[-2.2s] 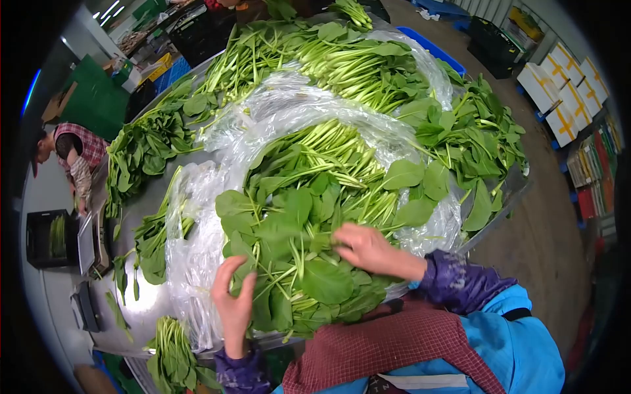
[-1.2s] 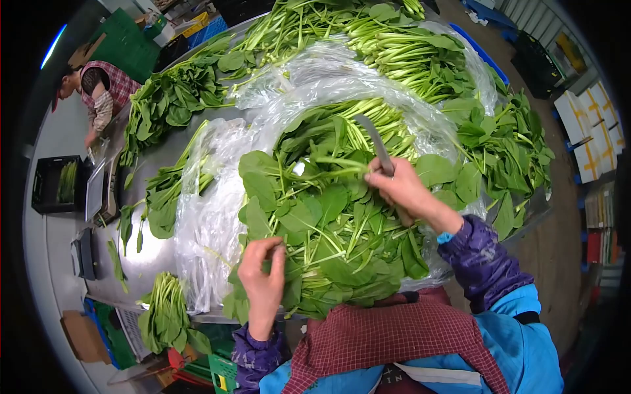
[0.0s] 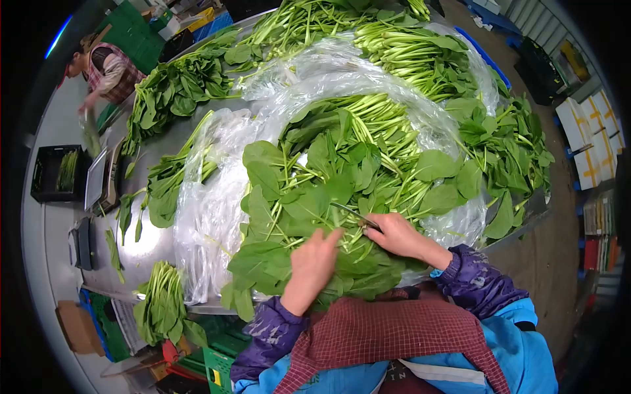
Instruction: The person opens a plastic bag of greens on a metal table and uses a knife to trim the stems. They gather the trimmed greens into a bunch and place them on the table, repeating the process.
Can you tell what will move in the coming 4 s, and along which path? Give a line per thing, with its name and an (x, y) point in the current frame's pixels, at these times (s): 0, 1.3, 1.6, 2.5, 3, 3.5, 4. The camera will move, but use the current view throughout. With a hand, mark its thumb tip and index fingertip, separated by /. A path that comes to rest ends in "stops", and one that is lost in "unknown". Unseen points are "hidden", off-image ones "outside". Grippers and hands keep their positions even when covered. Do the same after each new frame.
small curved knife: (357, 217) (341, 205) (336, 207) (323, 210) (330, 200) (379, 139) (323, 256)
bunch of leafy greens: hidden (245, 253) (241, 261) (310, 269) (270, 274) (285, 269) (288, 251)
left hand: (338, 250)/(338, 233) (227, 244)/(228, 228) (217, 243)/(222, 234) (313, 244)/(321, 235) (231, 231)/(248, 222) (270, 225)/(276, 223) (298, 214)/(290, 207)
right hand: (367, 230)/(365, 219) (352, 209)/(347, 200) (338, 206)/(334, 195) (349, 217)/(338, 207) (343, 220)/(338, 215) (372, 170)/(378, 166) (340, 242)/(346, 234)

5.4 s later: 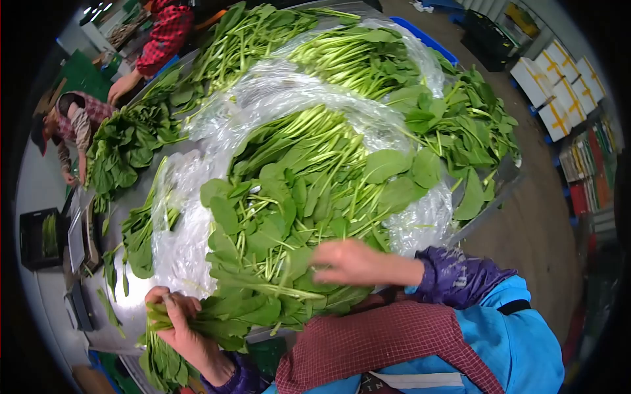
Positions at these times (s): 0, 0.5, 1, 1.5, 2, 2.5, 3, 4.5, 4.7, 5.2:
small curved knife: hidden (417, 204) (402, 181) (385, 157) (433, 143) (372, 210) (375, 200) (374, 211) (370, 212) hidden
bunch of leafy greens: (202, 320) (223, 309) (220, 314) (234, 309) (284, 283) (336, 257) (338, 254) (337, 254) (338, 259) (330, 277)
broad green leaf: (385, 165) (385, 165) (444, 158) (458, 154) stops
left hand: (164, 293)/(164, 288) (187, 281)/(187, 280) (190, 284)/(189, 283) (206, 275)/(205, 275) (294, 256)/(291, 246) (350, 230)/(346, 213) (345, 230)/(341, 213) (355, 227)/(352, 218) (359, 230)/(357, 223) (342, 256)/(344, 245)
right hand: (322, 270)/(317, 258) (422, 222)/(422, 215) (413, 156)/(407, 147) (391, 178)/(394, 172) (408, 170)/(408, 170) (381, 213)/(374, 197) (373, 230)/(360, 205) (378, 216)/(372, 203) (386, 215)/(375, 203) (392, 202)/(390, 194)

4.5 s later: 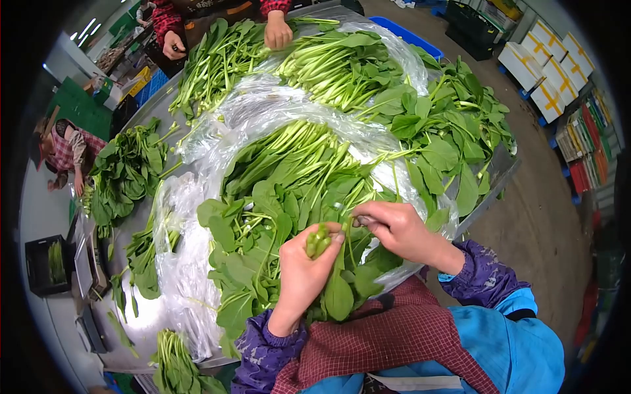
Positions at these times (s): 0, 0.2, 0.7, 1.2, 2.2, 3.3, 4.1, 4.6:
small curved knife: (359, 221) (358, 221) hidden hidden (343, 233) (372, 178) (374, 216) hidden
bunch of leafy greens: (325, 266) (326, 270) (320, 289) (305, 287) (326, 273) (293, 287) (340, 276) (277, 276)
left hand: (340, 239)/(338, 229) (344, 241)/(343, 234) (329, 268)/(333, 256) (287, 257)/(292, 243) (347, 252)/(341, 241) (283, 257)/(278, 247) (356, 254)/(351, 243) (263, 253)/(254, 239)
right hand: (364, 225)/(356, 213) (373, 223)/(361, 212) (380, 208)/(377, 201) (375, 178)/(373, 169) (365, 237)/(351, 225) (380, 200)/(382, 190) (378, 232)/(369, 221) (366, 172)/(363, 164)

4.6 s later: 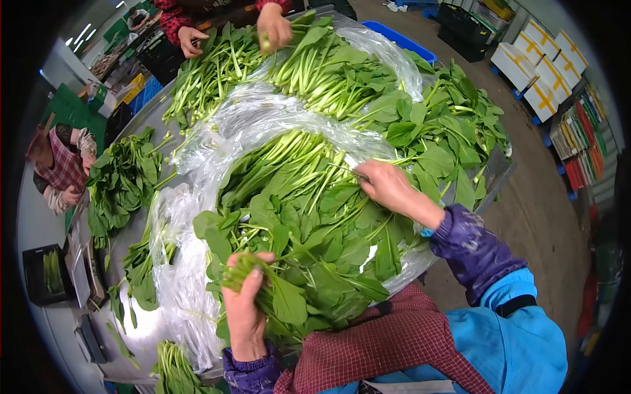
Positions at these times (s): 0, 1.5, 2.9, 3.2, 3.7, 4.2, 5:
small curved knife: hidden (356, 244) hidden (423, 108) (406, 163) (362, 210) (333, 204)
bunch of leafy greens: (276, 291) (345, 281) (268, 310) (277, 310) (273, 312) stops
handful of loose greens: (330, 202) (330, 202) (323, 209) (366, 123) (330, 185) stops
large long-stemmed leaf: hidden hidden (459, 186) (389, 103) (474, 211) stops
left hand: (262, 268)/(252, 255) (363, 267)/(352, 255) (247, 292)/(250, 280) (262, 293)/(253, 275) (262, 294)/(249, 282) (260, 292)/(245, 281) (260, 294)/(243, 275)
right hand: (363, 182)/(359, 174) (384, 239)/(373, 226) (364, 198)/(358, 184) (400, 165)/(401, 152) (403, 192)/(404, 183) (375, 239)/(372, 211) (349, 213)/(354, 209)

